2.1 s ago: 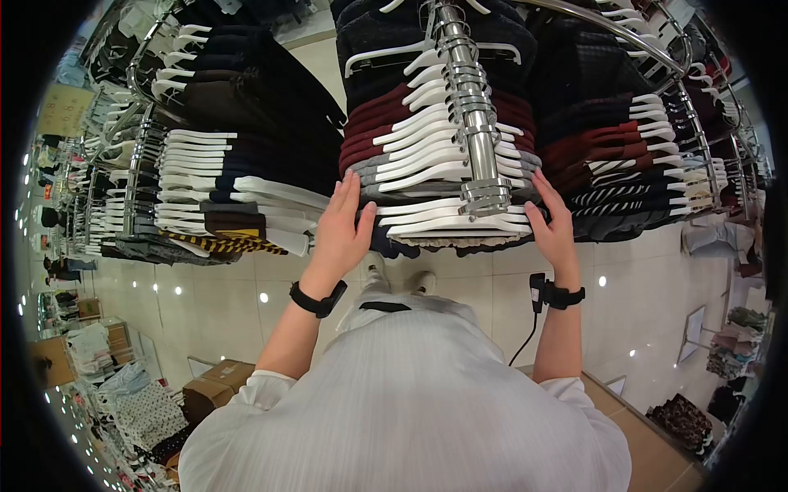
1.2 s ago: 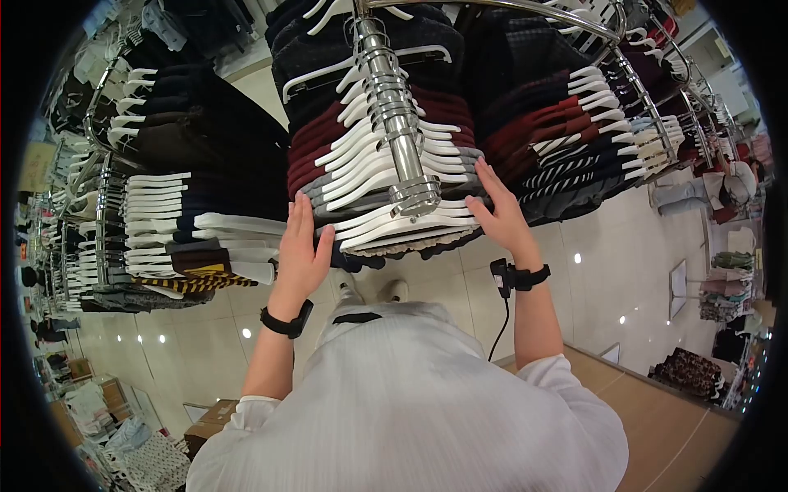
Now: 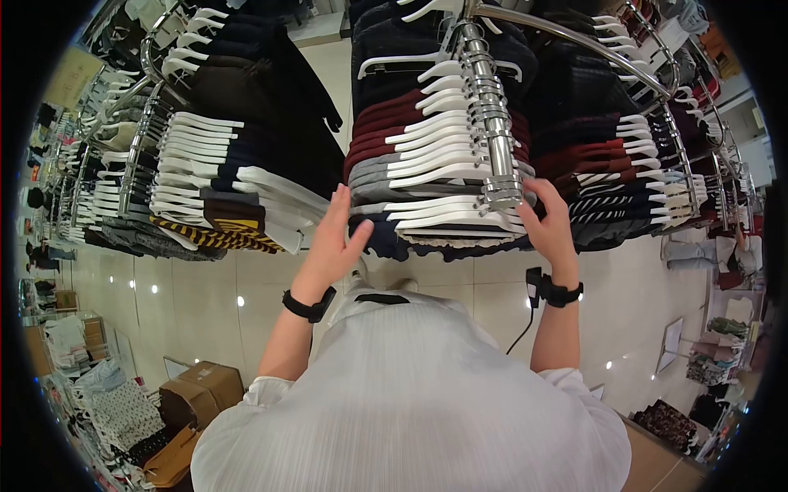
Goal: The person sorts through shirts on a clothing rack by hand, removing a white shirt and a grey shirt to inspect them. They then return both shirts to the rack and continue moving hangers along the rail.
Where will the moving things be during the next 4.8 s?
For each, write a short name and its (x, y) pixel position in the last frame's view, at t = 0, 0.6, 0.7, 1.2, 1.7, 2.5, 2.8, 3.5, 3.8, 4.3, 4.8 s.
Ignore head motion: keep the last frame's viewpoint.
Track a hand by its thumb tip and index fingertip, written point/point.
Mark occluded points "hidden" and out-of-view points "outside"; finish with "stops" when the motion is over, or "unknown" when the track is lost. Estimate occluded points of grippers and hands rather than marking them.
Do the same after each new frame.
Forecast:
bunch of navy and grey tops on white hangers: (441, 218) (441, 218) (441, 218) (441, 218) (441, 218) (441, 218) (441, 218) (441, 205) (444, 202) (446, 202) (447, 208)
left hand: (366, 225)/(345, 189) (369, 224)/(353, 191) (369, 222)/(353, 190) (367, 228)/(352, 198) (333, 235)/(327, 201) (353, 199)/(358, 171) (365, 204)/(367, 172) (391, 228)/(379, 181) (397, 225)/(386, 179) (430, 222)/(422, 168) (422, 208)/(436, 167)
right hand: (517, 205)/(523, 181) (495, 209)/(489, 192) (494, 208)/(488, 191) (494, 205)/(503, 190) (491, 232)/(508, 170) (487, 200)/(496, 162) (485, 199)/(488, 166) (487, 203)/(488, 172) (487, 207)/(487, 174) (477, 216)/(475, 181) (490, 222)/(486, 184)

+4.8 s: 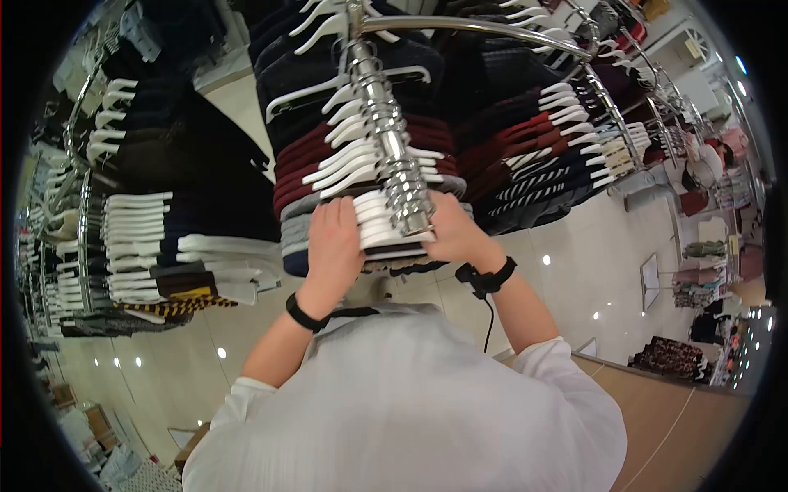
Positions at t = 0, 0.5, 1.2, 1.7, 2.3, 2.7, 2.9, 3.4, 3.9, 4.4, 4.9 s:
bunch of navy and grey tops on white hangers: (379, 230) (389, 268) (245, 351) (155, 344) (152, 308) (151, 306) (152, 305) (156, 306) (156, 296) (174, 298) (174, 298)
grey top on white hanger: (357, 187) (357, 187) (357, 187) (357, 187) (357, 187) (357, 187) (357, 187) (357, 187) (357, 187) (357, 187) (359, 212)
burgundy top on white hanger: (352, 171) (352, 171) (352, 171) (352, 171) (352, 171) (352, 171) (352, 171) (352, 171) (352, 171) (352, 171) (343, 188)
left hand: (352, 241)/(354, 200) (365, 285)/(361, 246) (215, 387)/(187, 360) (132, 364)/(116, 343) (121, 319)/(110, 299) (124, 318)/(116, 300) (126, 316)/(118, 298) (130, 310)/(124, 296) (128, 313)/(116, 301) (159, 332)/(154, 331) (209, 301)/(203, 295)
right hand: (422, 236)/(410, 200) (442, 278)/(424, 253) (263, 354)/(227, 324) (161, 345)/(146, 323) (149, 301)/(139, 279) (149, 303)/(140, 283) (150, 304)/(142, 283) (151, 306)/(141, 283) (171, 327)/(159, 301) (399, 192)/(412, 173) (376, 154)/(391, 147)

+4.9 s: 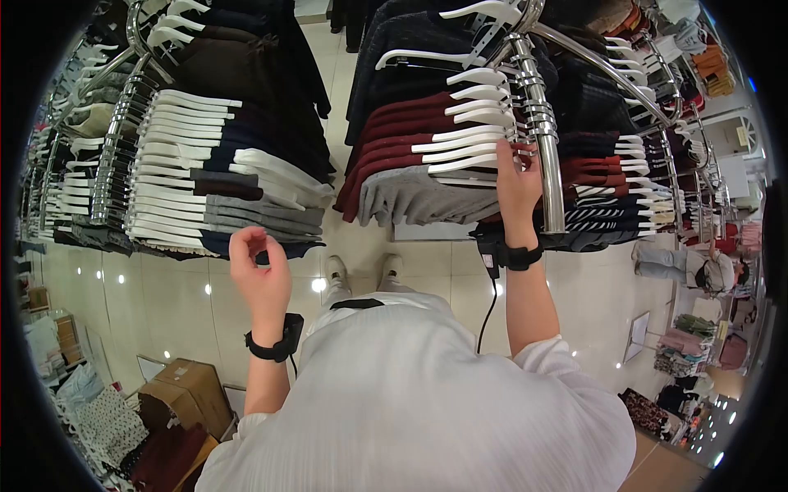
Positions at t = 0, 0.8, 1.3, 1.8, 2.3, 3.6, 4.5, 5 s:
grey top on white hanger: (443, 191) (449, 230) (461, 259) (463, 238) (467, 233) (492, 240) (492, 240) (497, 252)
burgundy top on white hanger: (425, 161) (432, 218) (446, 239) (448, 229) (447, 226) (470, 202) (492, 184) (492, 183)
burgundy top on white hanger: (420, 150) (420, 150) (420, 150) (443, 174) (438, 174) (600, 259) (602, 247) (605, 226)
left hand: (267, 240)/(261, 232) (314, 212)/(311, 201) (403, 225)/(404, 210) (411, 234)/(410, 232) (414, 241)/(415, 228) (435, 209)/(433, 204) (450, 196)/(433, 155) (457, 247)/(465, 244)
right hand: (497, 143)/(510, 143) (508, 200)/(510, 205) (506, 230)/(511, 226) (528, 173)/(526, 158) (506, 162)/(515, 147) (692, 313)/(699, 305) (691, 282)/(698, 271) (696, 244)/(704, 228)

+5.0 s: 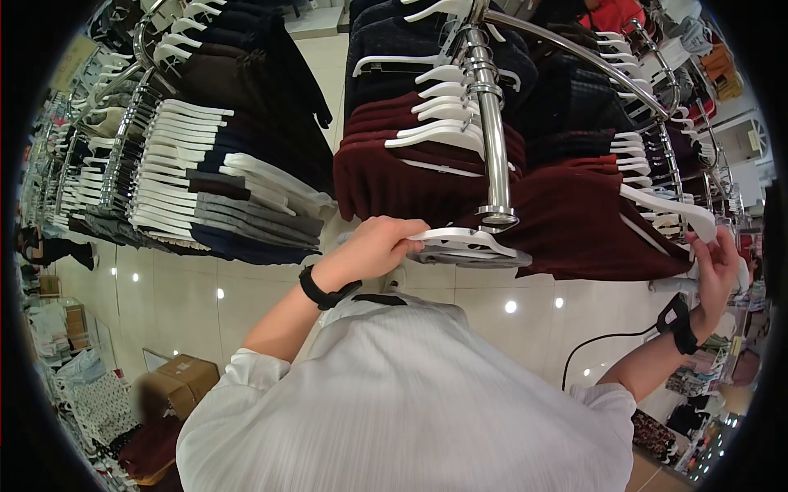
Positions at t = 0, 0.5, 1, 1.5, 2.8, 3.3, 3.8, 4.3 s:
grey top on white hanger: (458, 250) (450, 251) (446, 248) (442, 231) (456, 243) (456, 225) stops
burgundy top on white hanger: (425, 176) (425, 176) (425, 176) (425, 176) (445, 218) (444, 206) stops
burgundy top on white hanger: (591, 225) (516, 219) (427, 191) (412, 185) (440, 232) (444, 217) stops
burgundy top on white hanger: (412, 135) (412, 135) (412, 135) (412, 135) (434, 211) (442, 197) stops
pair of burgundy tops on white hangers: (415, 119) (415, 119) (415, 119) (415, 119) (415, 119) (415, 119) (429, 148) (431, 153)
left hand: (415, 244)/(424, 241) (401, 241)/(416, 238) (412, 240)/(419, 235) (415, 236)/(421, 217) (409, 257)/(415, 242) (359, 158)/(355, 147) (380, 134)/(382, 115) (382, 116)/(383, 114)
right hand: (699, 242)/(708, 222) (581, 206)/(581, 189) (501, 180)/(499, 166) (471, 163)/(477, 147) (481, 236)/(480, 206) (529, 166)/(528, 151) (500, 155)/(505, 140) (504, 141)/(502, 133)

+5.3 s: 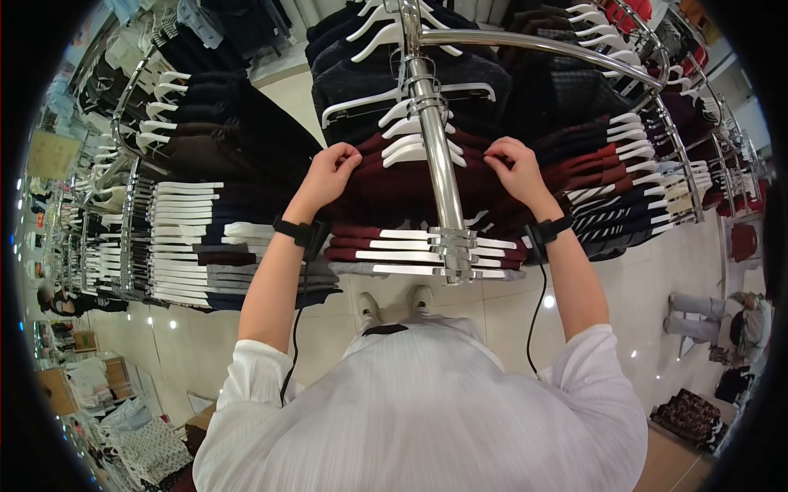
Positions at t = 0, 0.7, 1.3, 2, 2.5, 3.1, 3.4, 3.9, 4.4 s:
left hand: (359, 157)/(356, 160) (334, 184)/(338, 175) (316, 173)/(321, 167) (329, 173)/(328, 170) (329, 177)/(329, 167) (369, 189)/(347, 152) (336, 163)/(336, 164) (343, 174)/(346, 167) (339, 169)/(341, 157)
right hand: (489, 159)/(489, 154) (506, 176)/(501, 166) (510, 172)/(506, 164) (511, 166)/(506, 158) (509, 165)/(505, 158) (495, 166)/(496, 142) (505, 145)/(500, 135) (495, 147)/(491, 140) (491, 148)/(482, 144)

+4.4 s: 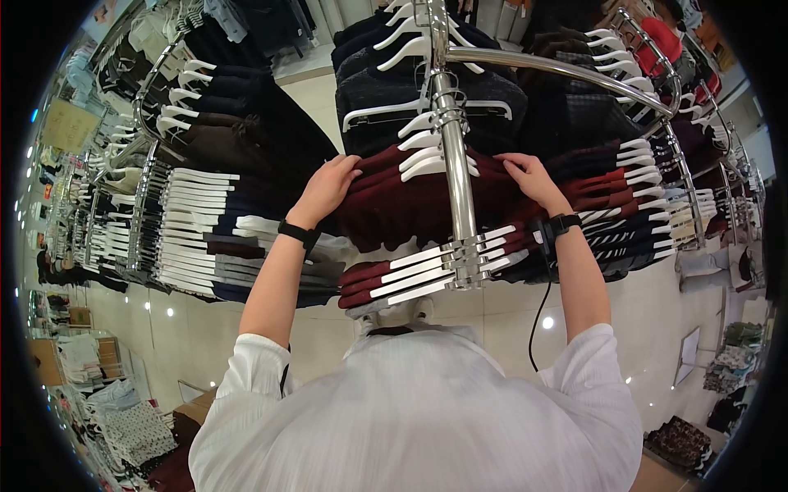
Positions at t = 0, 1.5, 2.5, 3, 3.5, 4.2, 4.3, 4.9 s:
pair of burgundy tops on white hangers: (428, 197) (437, 262) (427, 249) (419, 242) (420, 239) (437, 218) stops
left hand: (356, 173)/(359, 161) (354, 195)/(354, 194) (390, 163)/(386, 147) (396, 154)/(388, 143) (362, 254)/(362, 236) (348, 260)/(346, 241) (326, 277)/(324, 258) (181, 350)/(181, 344)
right hand: (504, 165)/(496, 160) (476, 240)/(469, 224) (472, 247)/(472, 227) (481, 235)/(464, 218) (484, 239)/(471, 226) (517, 220)/(514, 196) (546, 229)/(542, 207) (171, 332)/(165, 330)

